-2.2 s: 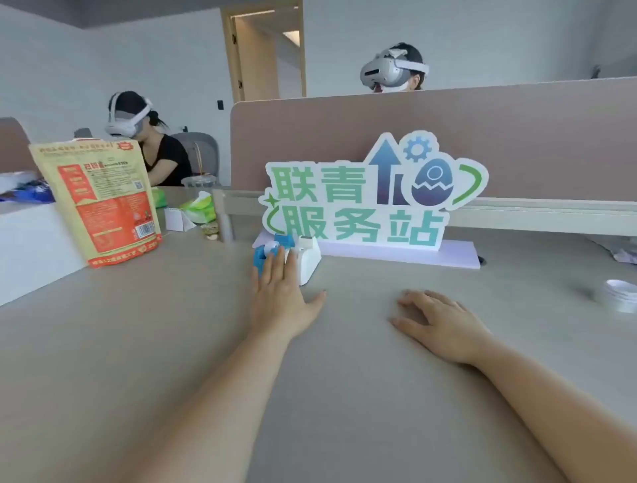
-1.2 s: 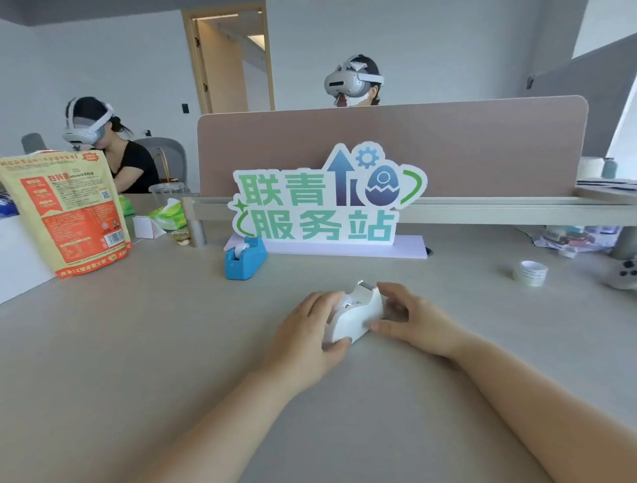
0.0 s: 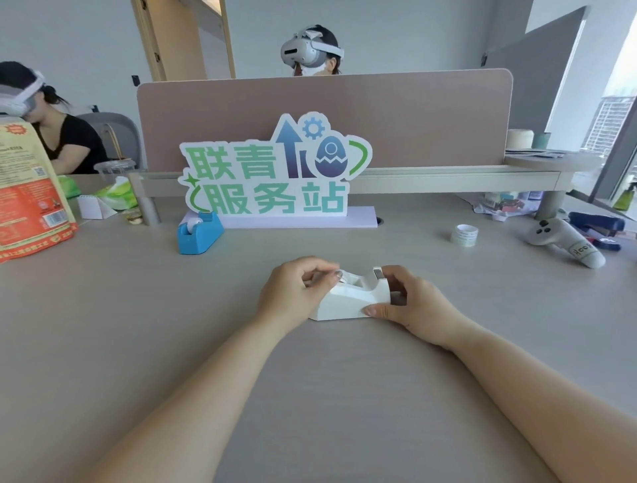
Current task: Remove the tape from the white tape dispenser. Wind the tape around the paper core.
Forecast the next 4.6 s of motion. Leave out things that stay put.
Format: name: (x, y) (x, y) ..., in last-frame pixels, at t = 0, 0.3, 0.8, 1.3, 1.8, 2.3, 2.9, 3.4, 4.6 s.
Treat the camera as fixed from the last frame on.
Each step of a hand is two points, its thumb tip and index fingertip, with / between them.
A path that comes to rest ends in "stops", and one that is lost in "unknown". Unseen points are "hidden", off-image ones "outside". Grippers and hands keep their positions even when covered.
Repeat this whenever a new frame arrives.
white tape dispenser: (350, 298) (346, 298) (340, 285) stops
thin white tape roll: (333, 276) (326, 273) (322, 256) (472, 295) (475, 297) (472, 295) (466, 288) (474, 253) hidden
small white plastic spindle: (336, 280) (332, 278) (321, 258) (473, 295) (477, 297) (474, 295) (506, 281) (508, 243) (509, 242)
left hand: (342, 273)/(342, 267) (328, 274)/(331, 270) (311, 249)/(316, 246) (463, 283)/(470, 288) (467, 285)/(472, 287) (468, 291)/(471, 288) (461, 275)/(462, 278) (468, 236)/(464, 239) (478, 238)/(455, 232)
right hand: (366, 312)/(371, 273) (367, 311)/(370, 275) (355, 299)/(372, 268) (490, 282)/(476, 283) (488, 291)/(482, 296) (494, 290)/(479, 280) (505, 281)/(505, 281) (504, 243)/(506, 248) (503, 243)/(507, 250)

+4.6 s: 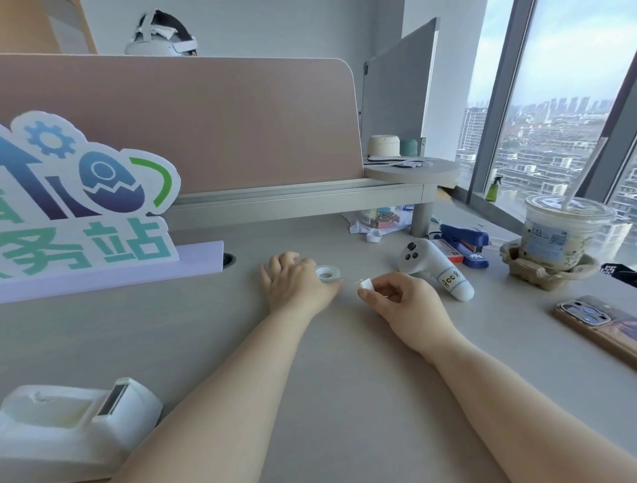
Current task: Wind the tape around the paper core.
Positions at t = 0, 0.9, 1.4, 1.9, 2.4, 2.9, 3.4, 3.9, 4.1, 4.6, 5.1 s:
small white plastic spindle: (366, 285) (276, 387) (212, 452) (220, 457) (220, 451) (215, 466) (208, 464) (199, 467) (205, 456) (184, 480) outside
clear tape roll: (327, 273) outside (163, 463) outside (182, 469) (176, 475) (171, 474) (161, 482) outside outside outside
left hand: (340, 276)/(318, 268) outside/(205, 441) outside/(191, 422) outside/(210, 450) outside/(199, 411) outside/(211, 436) outside/(204, 409) outside/(207, 437) outside/(201, 442) outside/(185, 422) outside/(205, 464)
right hand: (359, 288)/(367, 294) (266, 394)/(276, 392) (212, 468)/(206, 449) (217, 468)/(211, 452) (221, 467)/(214, 440) (221, 474)/(190, 461) (218, 467)/(194, 442) (205, 473)/(188, 472) (212, 475)/(197, 450) outside/(183, 467) outside/(207, 459)

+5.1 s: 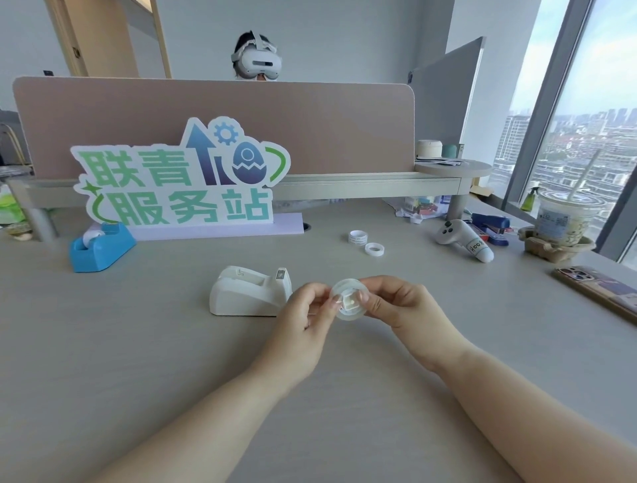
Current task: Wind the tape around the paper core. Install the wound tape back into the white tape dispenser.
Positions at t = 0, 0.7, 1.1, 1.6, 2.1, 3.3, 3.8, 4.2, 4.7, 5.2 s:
small white plastic spindle: (349, 300) (351, 293) (342, 298) (339, 298) (339, 304) (342, 305) (292, 295) (238, 270) (238, 280) (244, 281)
clear tape roll: (349, 299) (350, 291) (338, 293) (335, 293) (334, 299) (337, 299) (293, 292) (238, 268) (237, 276) (241, 276)
left hand: (340, 297)/(344, 295) (350, 298)/(348, 289) (346, 296)/(342, 284) (344, 297)/(340, 284) (341, 306)/(341, 289) (336, 309)/(330, 273) (246, 296)/(220, 252) (228, 304)/(226, 273) (238, 299)/(235, 266) (238, 298)/(236, 266)
right hand: (357, 294)/(346, 291) (360, 288)/(347, 283) (358, 292)/(352, 279) (353, 293)/(349, 282) (351, 293)/(346, 290) (353, 300)/(347, 294) (306, 291)/(306, 290) (247, 262)/(244, 258) (249, 267)/(247, 264) (255, 271)/(255, 268)

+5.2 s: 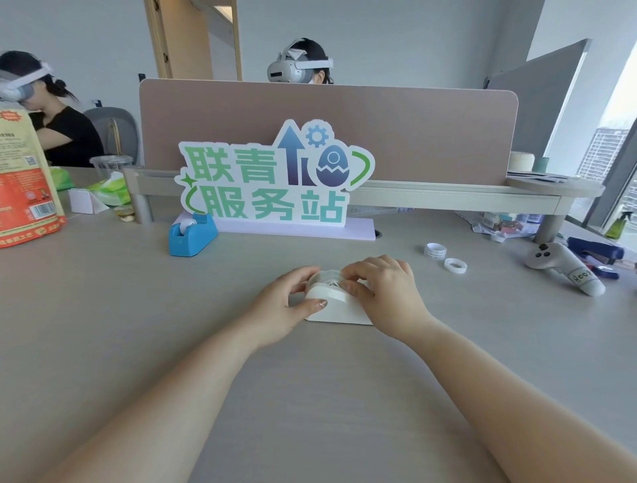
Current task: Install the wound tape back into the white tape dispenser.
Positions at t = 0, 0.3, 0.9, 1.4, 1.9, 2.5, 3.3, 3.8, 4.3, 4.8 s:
left hand: (324, 300)/(322, 267) (325, 294)/(325, 263) (319, 288)/(323, 272) (320, 289)/(321, 267) (320, 289)/(321, 272) (326, 295)/(328, 268) (324, 290)/(318, 277) (329, 294)/(324, 265) (333, 296)/(329, 266) (325, 285)/(326, 268)

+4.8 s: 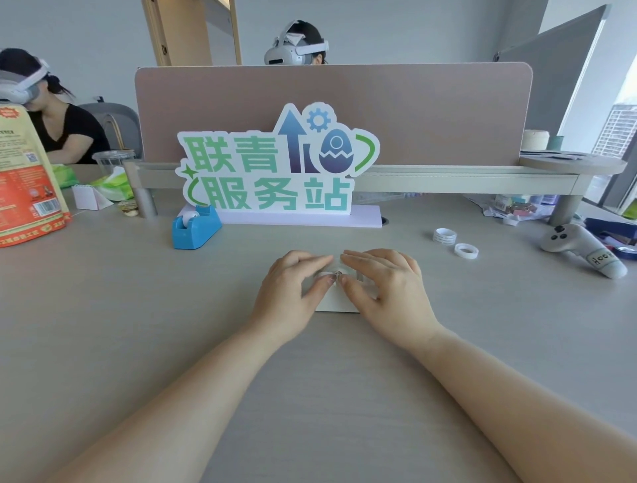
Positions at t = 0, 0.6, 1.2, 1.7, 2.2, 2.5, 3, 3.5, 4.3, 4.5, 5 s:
white tape dispenser: (338, 297) (350, 296) (349, 296) (355, 295) (348, 296) (347, 295) (350, 295) (356, 293) stops
right hand: (343, 273)/(341, 260) (362, 261)/(356, 266) (375, 258)/(372, 266) (369, 247)/(364, 268) (350, 267)/(347, 261) (344, 261)/(341, 261) (355, 260)/(353, 268) (388, 258)/(385, 266) (411, 265)/(423, 270) (412, 270)/(417, 278) (405, 277)/(406, 292)

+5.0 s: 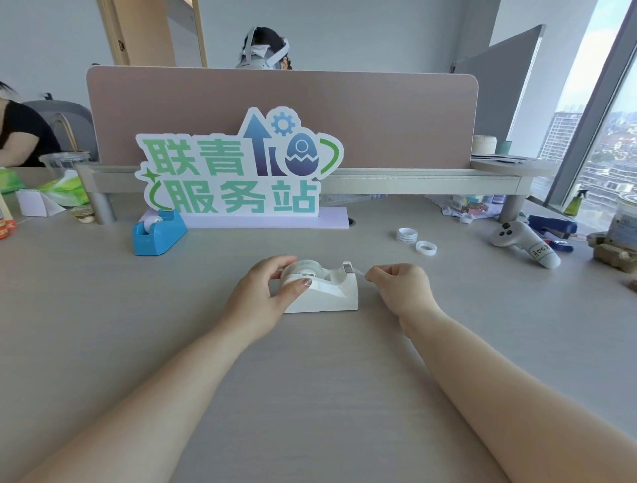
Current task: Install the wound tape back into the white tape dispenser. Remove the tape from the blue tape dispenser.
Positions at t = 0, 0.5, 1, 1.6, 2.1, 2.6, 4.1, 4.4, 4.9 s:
white tape dispenser: (321, 292) (322, 292) (320, 292) (320, 292) (321, 291) (300, 296) (201, 236) stops
blue tape dispenser: (159, 234) (159, 234) (159, 234) (159, 234) (159, 234) (159, 234) (137, 262) (183, 305) (350, 325)
small white plastic spindle: (307, 275) (307, 275) (307, 275) (307, 275) (307, 275) (297, 295) hidden hidden hidden
clear tape roll: (306, 270) (306, 270) (306, 270) (306, 270) (306, 270) (301, 288) (196, 228) stops
left hand: (305, 280)/(300, 259) (304, 280)/(298, 258) (305, 279)/(299, 257) (307, 280)/(298, 258) (308, 281)/(298, 258) (260, 278)/(262, 292) (148, 273)/(114, 268) (184, 329)/(172, 298) (338, 350)/(334, 302)
right hand: (369, 275)/(370, 289) (362, 277)/(370, 257) (329, 292)/(338, 268) (321, 301)/(339, 270) (324, 301)/(340, 277) (278, 324)/(311, 307) (198, 258)/(238, 234) (231, 308)/(262, 257) (365, 352)/(368, 307)

